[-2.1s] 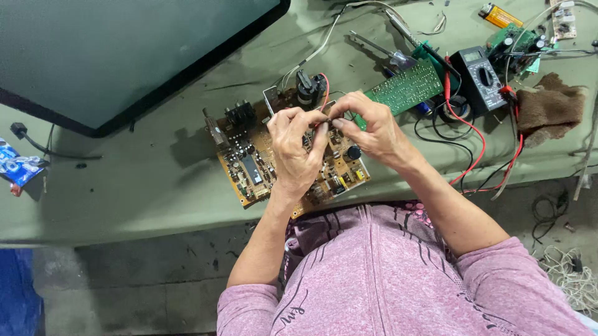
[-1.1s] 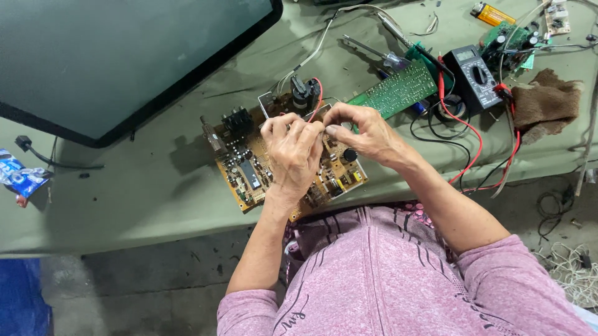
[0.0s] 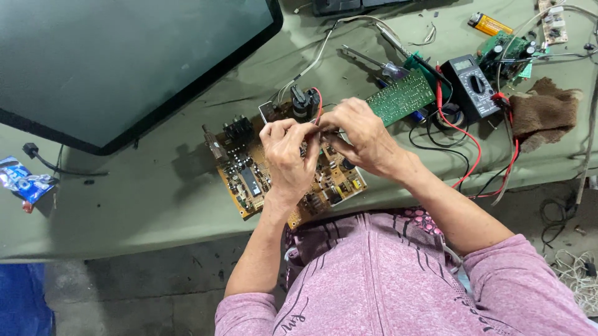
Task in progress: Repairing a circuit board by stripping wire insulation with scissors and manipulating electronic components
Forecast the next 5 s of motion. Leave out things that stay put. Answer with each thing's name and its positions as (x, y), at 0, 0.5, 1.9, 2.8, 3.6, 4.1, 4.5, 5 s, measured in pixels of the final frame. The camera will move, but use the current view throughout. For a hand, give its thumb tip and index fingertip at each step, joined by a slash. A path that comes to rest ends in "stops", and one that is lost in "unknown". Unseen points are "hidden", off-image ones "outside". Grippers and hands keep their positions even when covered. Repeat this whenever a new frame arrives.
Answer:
thin white wire: (320, 123) (319, 120) (329, 115) (335, 118) (341, 139) (355, 107) (363, 131) (351, 125)
left hand: (319, 130)/(317, 130) (322, 133)/(319, 135) (330, 146)/(324, 149) (331, 149)/(327, 155) (337, 148)/(334, 140) (335, 145)/(336, 145) (328, 153)/(328, 153) (325, 137)/(326, 130)
right hand: (324, 135)/(320, 124) (322, 130)/(323, 126) (336, 148)/(333, 143) (338, 155)/(337, 151) (347, 145)/(342, 141) (346, 143)/(349, 143) (378, 139)/(370, 125) (482, 110)/(482, 95)

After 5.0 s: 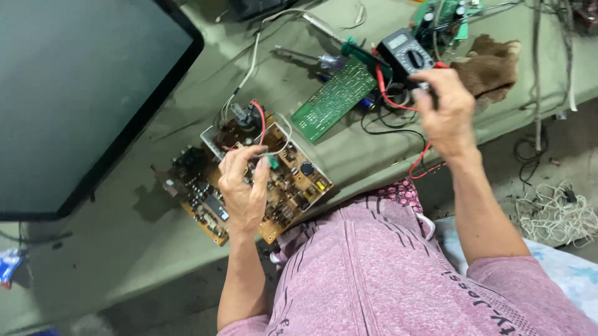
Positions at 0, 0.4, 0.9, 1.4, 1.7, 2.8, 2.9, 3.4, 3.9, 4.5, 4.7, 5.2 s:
thin white wire: (285, 143) (283, 146) (285, 141) (283, 141) (276, 143) (254, 153) stops
brown cloth: (488, 70) (488, 70) (484, 70) (519, 46) (508, 63) stops
long green circuit board: (334, 99) (334, 99) (334, 99) (334, 99) (334, 99) (384, 15) (388, 8) (393, 10) stops
black multimeter with test leads: (407, 58) (407, 58) (407, 58) (407, 58) (407, 58) (407, 58) (407, 58) (393, 68) (401, 69) (395, 74) (383, 78) (383, 78)
roll of black electrical tape: (396, 94) (396, 94) (396, 94) (396, 94) (396, 94) (396, 94) (396, 94) (396, 94) (396, 94) (396, 94) (410, 91) (371, 106)
left hand: (264, 159)/(265, 150) (258, 158)/(257, 147) (254, 153)/(246, 135) (249, 154)/(237, 134) (250, 158)/(235, 136) (260, 161)/(240, 138) (263, 161)/(241, 137) (233, 176)/(209, 153) (244, 167)/(224, 143) (228, 160)/(205, 138) (223, 158)/(199, 136) (217, 168)/(210, 158)
right hand: (417, 90)/(412, 76) (494, 78)/(502, 54) (483, 82)/(512, 51) (491, 51)/(545, 3) (347, 122)/(319, 82) unknown

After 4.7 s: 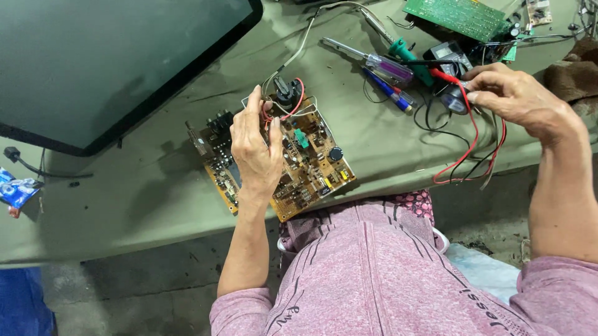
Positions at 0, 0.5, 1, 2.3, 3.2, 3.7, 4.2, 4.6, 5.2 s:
roll of black electrical tape: (455, 98) (426, 96) (326, 130) (379, 113) stops
left hand: (272, 118)/(256, 91) (271, 122)/(267, 111) (313, 140)/(306, 112) (289, 111)/(293, 104) (299, 111)/(301, 104) (299, 112)/(300, 107) (297, 112)/(301, 107) (303, 113)/(302, 107) (298, 104)/(301, 103)
right hand: (470, 97)/(464, 96) (447, 101)/(438, 94) (345, 130)/(336, 136) (304, 119)/(305, 106) (319, 102)/(314, 99) (314, 107)/(311, 101) (308, 110)/(305, 94) (308, 108)/(305, 101) (309, 111)/(305, 106)

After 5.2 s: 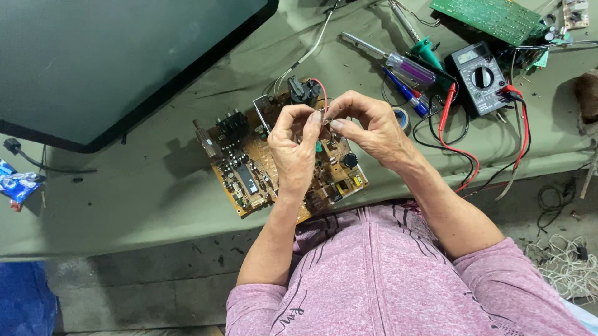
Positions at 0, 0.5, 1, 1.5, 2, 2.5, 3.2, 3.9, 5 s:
thin white wire: (326, 119) (327, 120) (331, 123) (350, 107) (349, 110) (353, 114) (346, 116) (344, 118) (348, 112)
left hand: (319, 113)/(321, 112) (318, 115)/(319, 112) (323, 114)/(323, 109) (352, 117)/(349, 110) (341, 116)/(339, 112) (351, 121)/(352, 117) (340, 122)/(341, 117) (339, 122)/(341, 118) (344, 118)/(347, 118)
right hand: (329, 121)/(325, 115) (334, 119)/(330, 114) (335, 126)/(332, 118) (355, 105)/(351, 99) (359, 104)/(351, 101) (360, 108)/(355, 107) outside (356, 104)/(352, 100) (351, 108)/(350, 104)

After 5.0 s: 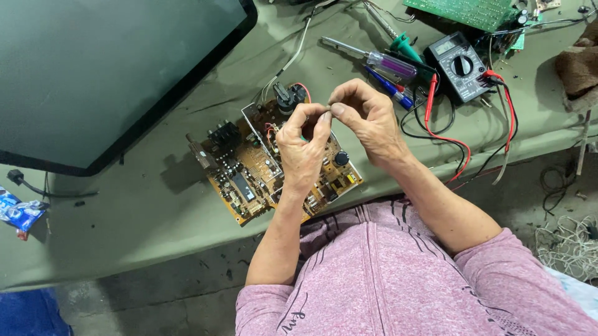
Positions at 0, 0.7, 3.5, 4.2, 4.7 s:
thin white wire: (330, 108) (334, 110) (340, 101) (363, 119) (358, 96)
grey-handled scissors: hidden hidden hidden (371, 118) (358, 91)
left hand: (327, 114)/(330, 114) (330, 113)/(334, 109) (336, 99)/(342, 95) (359, 124)/(363, 123) (353, 101)/(359, 98)

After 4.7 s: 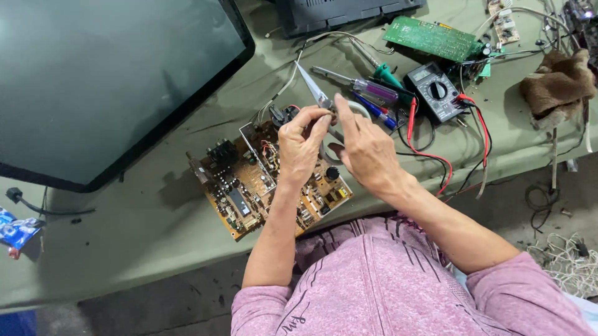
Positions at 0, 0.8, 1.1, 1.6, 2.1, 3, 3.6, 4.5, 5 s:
thin white wire: (333, 114) (315, 103) (318, 106) (320, 108) (324, 114) (317, 117) (317, 127) (332, 129) (330, 127)
grey-handled scissors: (329, 107) (357, 129) (356, 134) (355, 139) (353, 140) (345, 124) (334, 126) stops
left hand: (329, 118)/(334, 116) (313, 108)/(316, 102) (314, 110)/(318, 107) (314, 107)/(319, 105) (319, 111)/(325, 113) (313, 117)/(318, 117) (317, 126)/(316, 125) (321, 134)/(326, 128) (323, 129)/(328, 129)
right hand: (341, 138)/(339, 93) (348, 155)/(356, 118) (349, 162)/(356, 122) (348, 167)/(351, 128) (348, 164)/(351, 133) (345, 147)/(354, 123) (339, 122)/(337, 111) (341, 115)/(338, 122) (337, 114)/(334, 120)

